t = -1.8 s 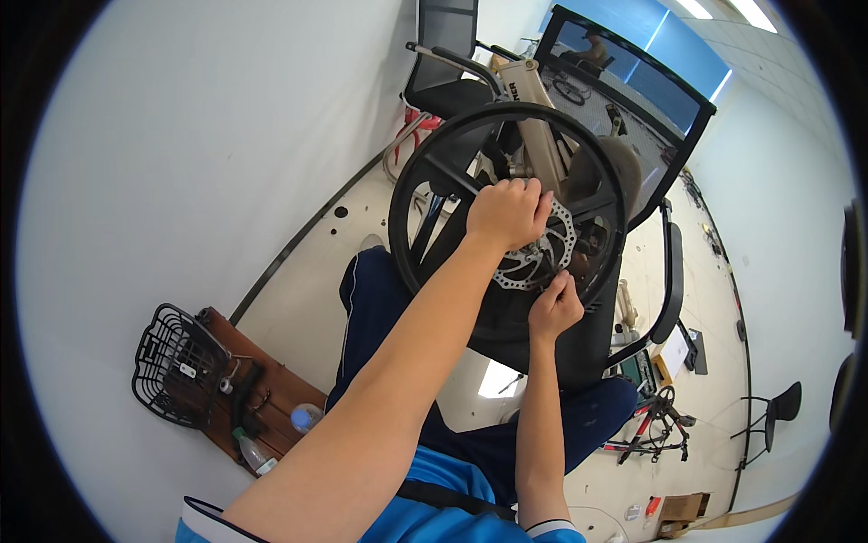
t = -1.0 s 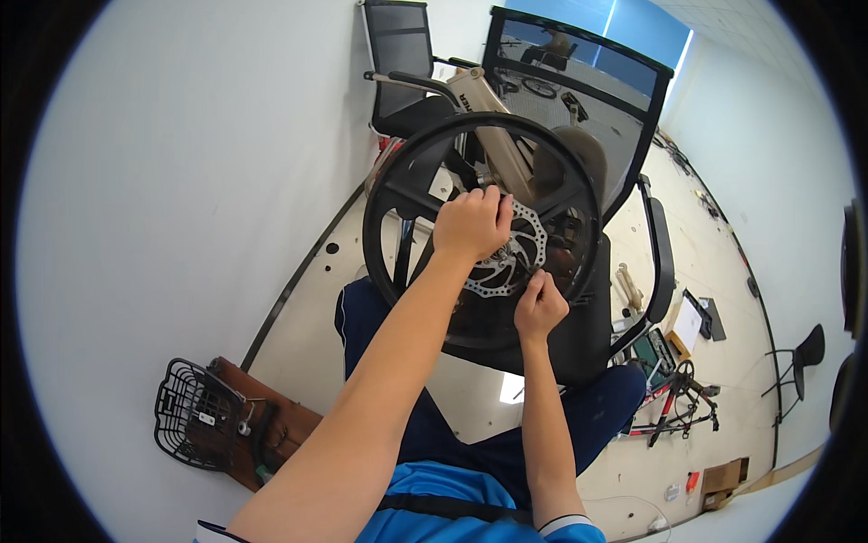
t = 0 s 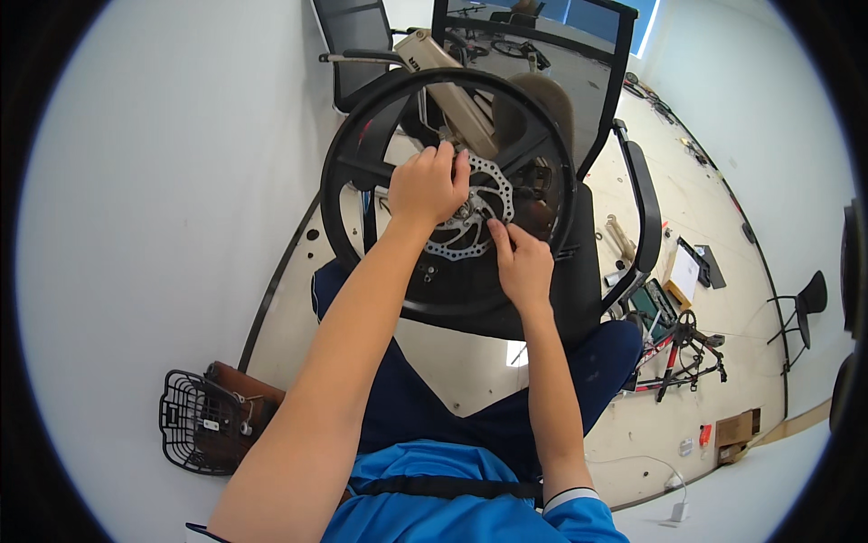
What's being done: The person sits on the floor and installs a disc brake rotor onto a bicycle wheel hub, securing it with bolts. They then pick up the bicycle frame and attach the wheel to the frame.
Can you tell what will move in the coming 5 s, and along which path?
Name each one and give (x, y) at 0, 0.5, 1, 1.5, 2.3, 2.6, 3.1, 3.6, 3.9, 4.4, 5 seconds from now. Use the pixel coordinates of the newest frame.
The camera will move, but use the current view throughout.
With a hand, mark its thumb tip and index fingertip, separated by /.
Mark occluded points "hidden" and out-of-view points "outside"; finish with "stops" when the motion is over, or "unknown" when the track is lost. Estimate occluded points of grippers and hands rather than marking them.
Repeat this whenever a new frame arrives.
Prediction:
small black hex key: (486, 219) (487, 212) (487, 211) (480, 205) (476, 204) (481, 191) stops
right hand: (493, 222)/(505, 246) (494, 219)/(508, 234) (493, 217)/(529, 231) (487, 210)/(511, 225) (471, 218)/(506, 216) (479, 214)/(513, 199) (480, 197)/(491, 196) (473, 202)/(485, 202) (472, 202)/(485, 198) (474, 204)/(488, 198) (473, 204)/(499, 201)

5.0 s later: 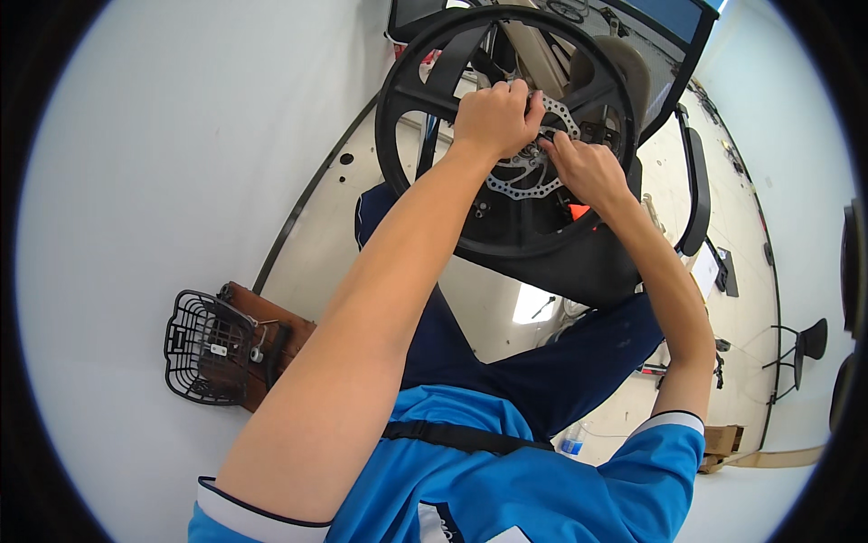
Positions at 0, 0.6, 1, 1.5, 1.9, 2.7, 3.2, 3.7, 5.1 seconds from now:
small black hex key: (544, 136) (542, 133) (536, 133) (551, 117) (546, 134) (536, 166) (540, 166) (533, 165) hidden
right hand: (540, 149)/(565, 152) (534, 148)/(562, 152) (532, 146)/(562, 152) (545, 143)/(566, 131) (560, 163)/(563, 172) (532, 173)/(534, 175) (533, 172)/(536, 175) (523, 173)/(533, 182) (580, 161)/(579, 174)

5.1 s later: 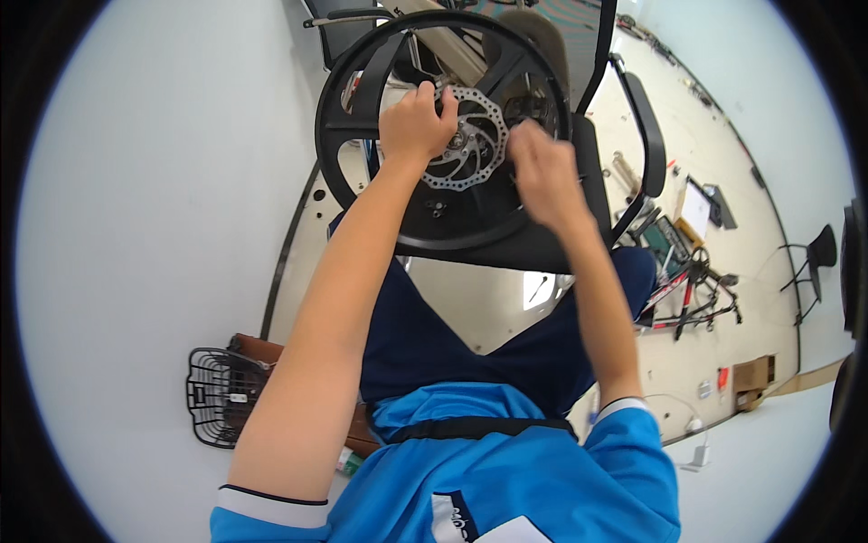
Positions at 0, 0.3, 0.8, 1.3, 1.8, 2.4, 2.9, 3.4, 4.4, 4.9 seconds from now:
small black hex key: hidden (460, 161) (471, 156) (463, 155) (460, 156) (485, 155) (457, 156) stops
right hand: (509, 138)/(515, 150) (457, 168)/(455, 184) (467, 161)/(461, 181) (458, 160)/(451, 184) (455, 162)/(460, 186) (486, 162)/(487, 193) (459, 159)/(452, 185) (456, 159)/(449, 183) (454, 157)/(446, 182) (455, 159)/(453, 185)

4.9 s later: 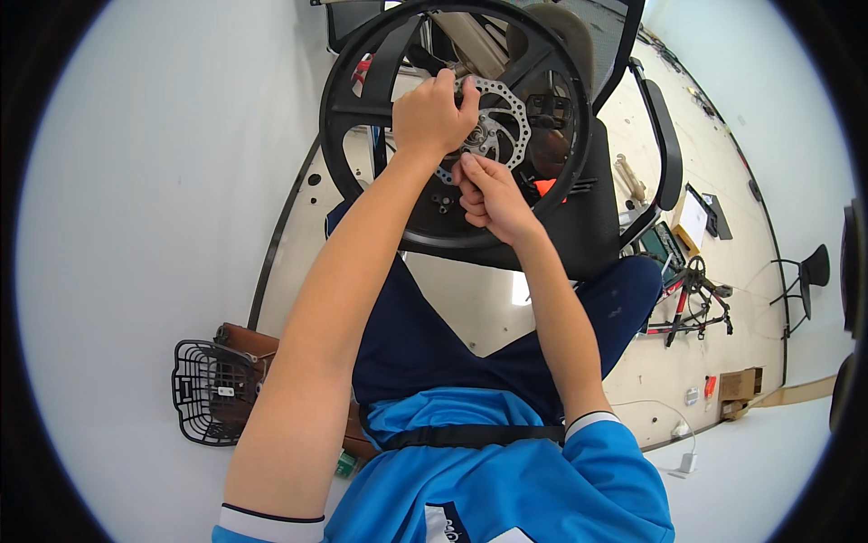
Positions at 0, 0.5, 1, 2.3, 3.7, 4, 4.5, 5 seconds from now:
small black hex key: (462, 152) (479, 144) (460, 142) (450, 141) (487, 120) (472, 120) (470, 117) (475, 111)
right hand: (466, 154)/(462, 181) (486, 144)/(477, 174) (466, 140)/(450, 160) (453, 140)/(439, 162) (491, 121)/(501, 139) (478, 124)/(485, 134) (473, 127)/(490, 138) (476, 117)/(503, 127)

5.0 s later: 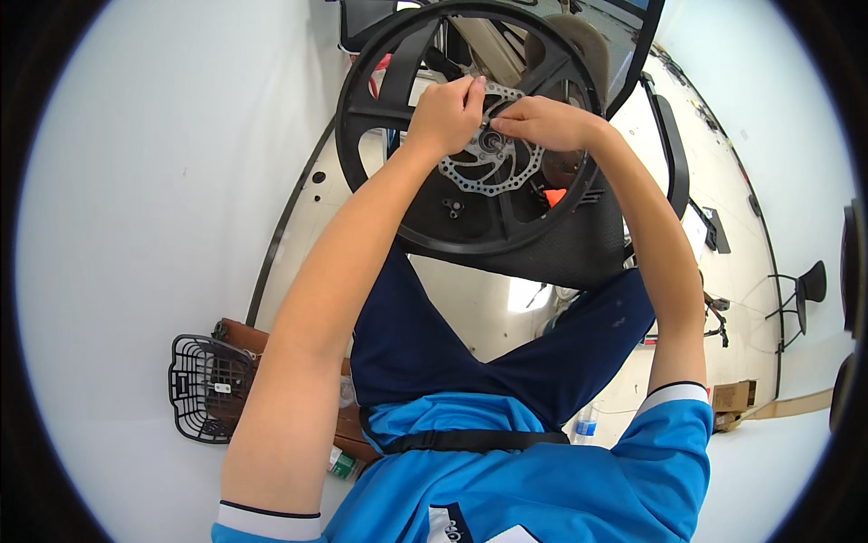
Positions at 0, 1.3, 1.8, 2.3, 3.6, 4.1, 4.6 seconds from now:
left hand: (482, 80)/(470, 99) (480, 80)/(468, 99) (465, 82)/(456, 97) (469, 84)/(452, 104) (470, 91)/(448, 106) (425, 87)/(413, 86) (419, 102)/(409, 83)
right hand: (491, 124)/(517, 136) (493, 134)/(504, 138) (477, 139)/(505, 126) (470, 141)/(502, 123) (555, 77)/(570, 79) (566, 188)/(572, 181) (587, 188)/(599, 180)

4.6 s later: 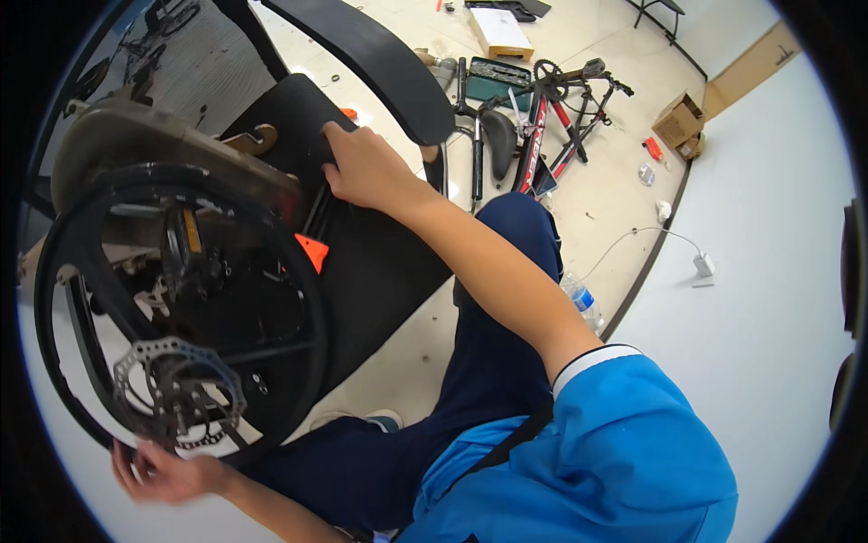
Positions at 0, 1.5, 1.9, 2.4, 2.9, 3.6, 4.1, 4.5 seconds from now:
black bicycle wheel with disc rotor: (180, 333) (230, 397) (219, 423) (227, 426) (224, 428) (238, 420) (210, 436) (162, 455)
left hand: (143, 445)/(125, 440) (449, 461)/(446, 458) (303, 448)/(301, 445) (297, 449)/(286, 448) (287, 460)/(271, 441) (221, 437)/(246, 423) (206, 469)/(227, 458) (117, 494)/(173, 486)
right hand: (331, 171)/(334, 143) (349, 206)/(343, 186) (344, 236)/(341, 210) (507, 301)/(501, 276) (284, 382)/(320, 364) (204, 377)/(217, 380) (159, 392)/(168, 403) (102, 350)/(108, 400)

